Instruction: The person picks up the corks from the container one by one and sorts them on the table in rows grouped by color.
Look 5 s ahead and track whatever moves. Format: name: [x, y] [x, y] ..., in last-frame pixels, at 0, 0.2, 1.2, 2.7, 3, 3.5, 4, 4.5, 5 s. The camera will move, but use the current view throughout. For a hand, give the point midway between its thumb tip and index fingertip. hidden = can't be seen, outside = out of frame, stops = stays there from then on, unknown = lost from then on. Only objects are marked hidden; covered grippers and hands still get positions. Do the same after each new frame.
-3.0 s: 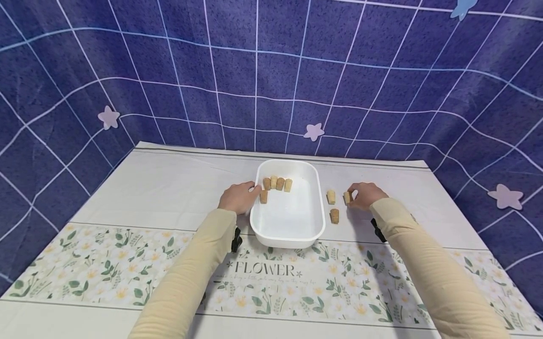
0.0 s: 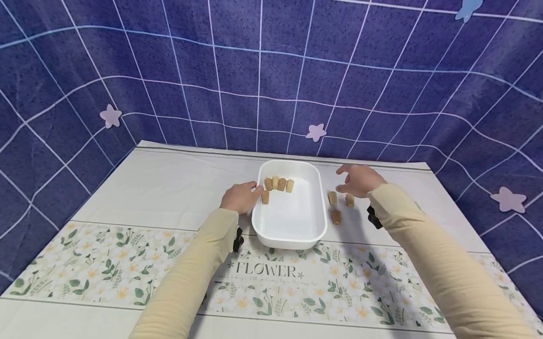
right hand: [331, 181] [327, 180] [303, 178] [287, 183] [286, 184] [285, 188] [283, 190] [284, 188] [286, 184]

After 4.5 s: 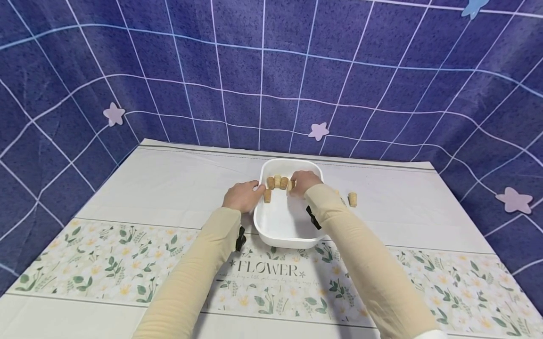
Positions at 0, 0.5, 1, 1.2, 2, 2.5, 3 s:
light beige cork: [290, 186] [292, 182] [295, 178] [297, 177] [311, 172] [326, 171] [341, 173]
right hand: [286, 187] [288, 183] [290, 179] [292, 178] [307, 173] [322, 172] [335, 174]

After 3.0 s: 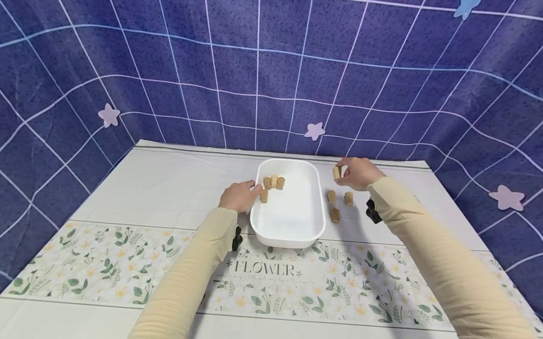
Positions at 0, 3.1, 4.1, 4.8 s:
light beige cork: [337, 172] [367, 199] stops
right hand: [331, 174] [365, 195] [349, 182] [326, 178]

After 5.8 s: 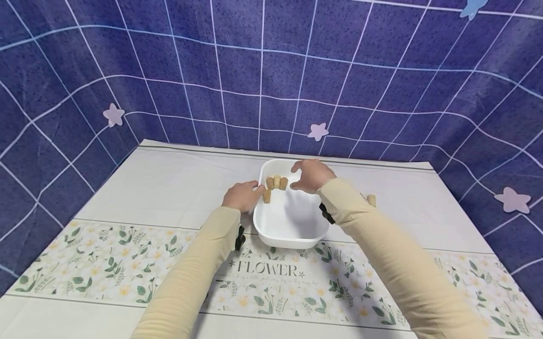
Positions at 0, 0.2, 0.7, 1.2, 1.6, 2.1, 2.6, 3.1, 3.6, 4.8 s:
brown cork: [266, 196] [266, 196] [266, 196] [266, 196] [266, 196] [267, 197] [269, 197] [272, 198] [276, 191] [284, 180]
right hand: [287, 179] [282, 182] [273, 189] [266, 195] [263, 198] [263, 199] [265, 197] [267, 197] [272, 195] [279, 183]

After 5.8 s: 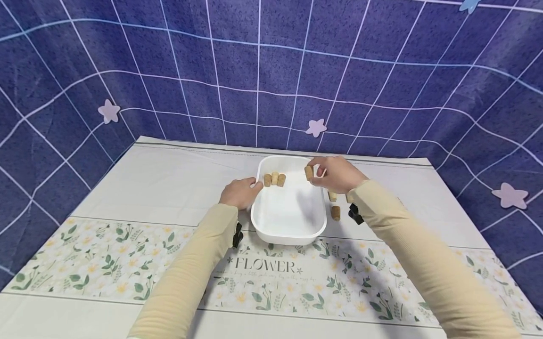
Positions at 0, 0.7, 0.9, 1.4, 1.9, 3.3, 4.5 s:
brown cork: [309, 172] [336, 178] [342, 183] [349, 196] [353, 210] [353, 214] [353, 215]
right hand: [305, 174] [330, 180] [335, 185] [344, 198] [348, 211] [347, 217] [349, 219]

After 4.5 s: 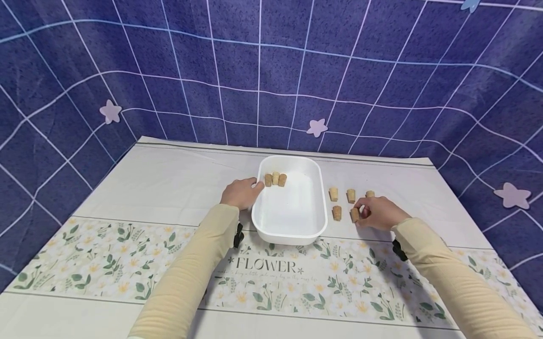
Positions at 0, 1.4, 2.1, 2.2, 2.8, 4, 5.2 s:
right hand: [350, 219] [344, 193] [321, 183] [319, 182] [305, 179] [281, 174] [278, 180]

